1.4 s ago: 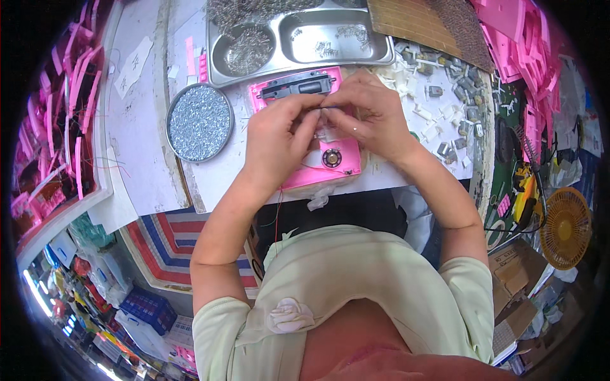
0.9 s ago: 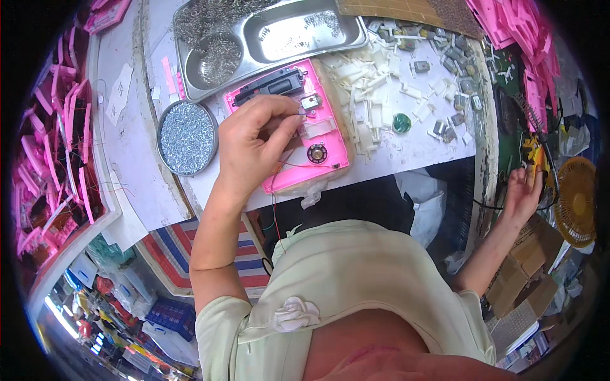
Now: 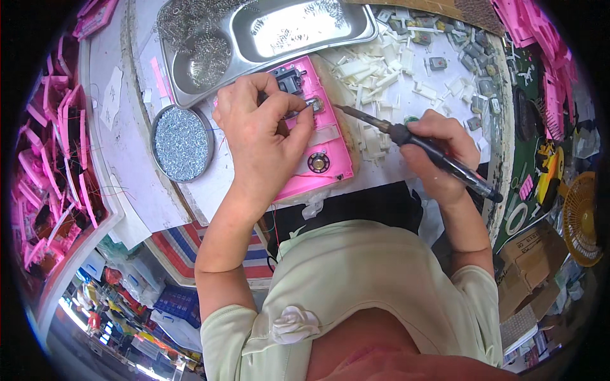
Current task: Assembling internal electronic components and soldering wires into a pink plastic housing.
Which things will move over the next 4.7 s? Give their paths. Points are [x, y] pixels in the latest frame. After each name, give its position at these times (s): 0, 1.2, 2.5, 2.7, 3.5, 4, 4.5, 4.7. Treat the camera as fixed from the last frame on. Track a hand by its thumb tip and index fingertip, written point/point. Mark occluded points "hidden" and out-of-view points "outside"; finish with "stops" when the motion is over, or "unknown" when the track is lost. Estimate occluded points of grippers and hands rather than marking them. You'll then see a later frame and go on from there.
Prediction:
black soldering iron: [422, 149] [408, 140] [415, 147] [411, 150] [399, 157] [397, 157] [409, 157] [410, 157]
left hand: [303, 112]/[297, 108] [302, 112]/[297, 109] [307, 122]/[304, 114] [307, 121]/[307, 110] [312, 124]/[306, 121] stops
right hand: [395, 150]/[411, 127] [382, 142]/[397, 119] [387, 149]/[404, 127] [384, 153]/[400, 129] [375, 156]/[390, 136] [373, 156]/[388, 137] [382, 152]/[398, 134] [384, 153]/[400, 135]

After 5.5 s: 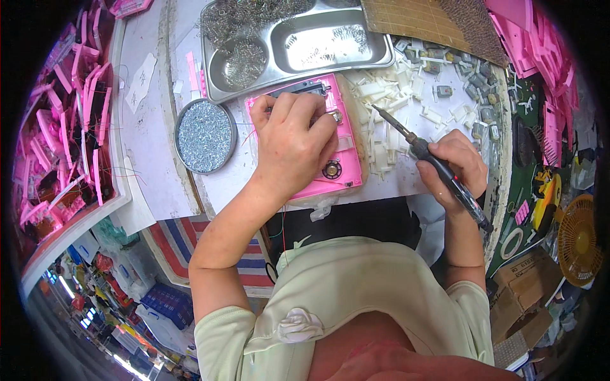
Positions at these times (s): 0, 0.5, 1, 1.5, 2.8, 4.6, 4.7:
black soldering iron: [434, 163] [440, 160] [450, 124] [423, 91] [384, 149] [375, 149] [375, 149]
left hand: [330, 129]/[325, 130] [314, 130]/[302, 104] [276, 135]/[268, 137] [328, 106]/[324, 98] [297, 120]/[290, 119] stops
right hand: [413, 160]/[433, 146] [422, 157]/[441, 143] [448, 126]/[456, 114] [392, 107]/[396, 80] [368, 149]/[369, 129] [365, 148]/[358, 134] [365, 148]/[357, 133]

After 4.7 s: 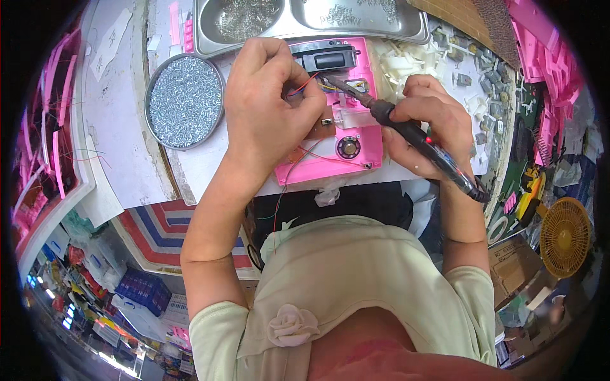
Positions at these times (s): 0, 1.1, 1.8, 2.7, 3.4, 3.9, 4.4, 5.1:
black soldering iron: [408, 131] [435, 140] [464, 144] [444, 162] [430, 171] [439, 169] [445, 174] [439, 173]
thin red wire: [300, 88] [300, 88] [311, 80] stops
left hand: [308, 85]/[298, 82] [304, 80]/[297, 78] [347, 116]/[357, 104] [330, 138]/[336, 125] [331, 137]/[332, 129] [328, 140]/[333, 128] [332, 143]/[345, 132] [347, 142]/[340, 137]
right hand: [391, 127]/[395, 111] [416, 137]/[437, 124] [450, 144]/[471, 133] [430, 164]/[438, 145] [407, 171]/[411, 154] [421, 169]/[426, 153] [428, 173]/[433, 158] [413, 170]/[419, 156]

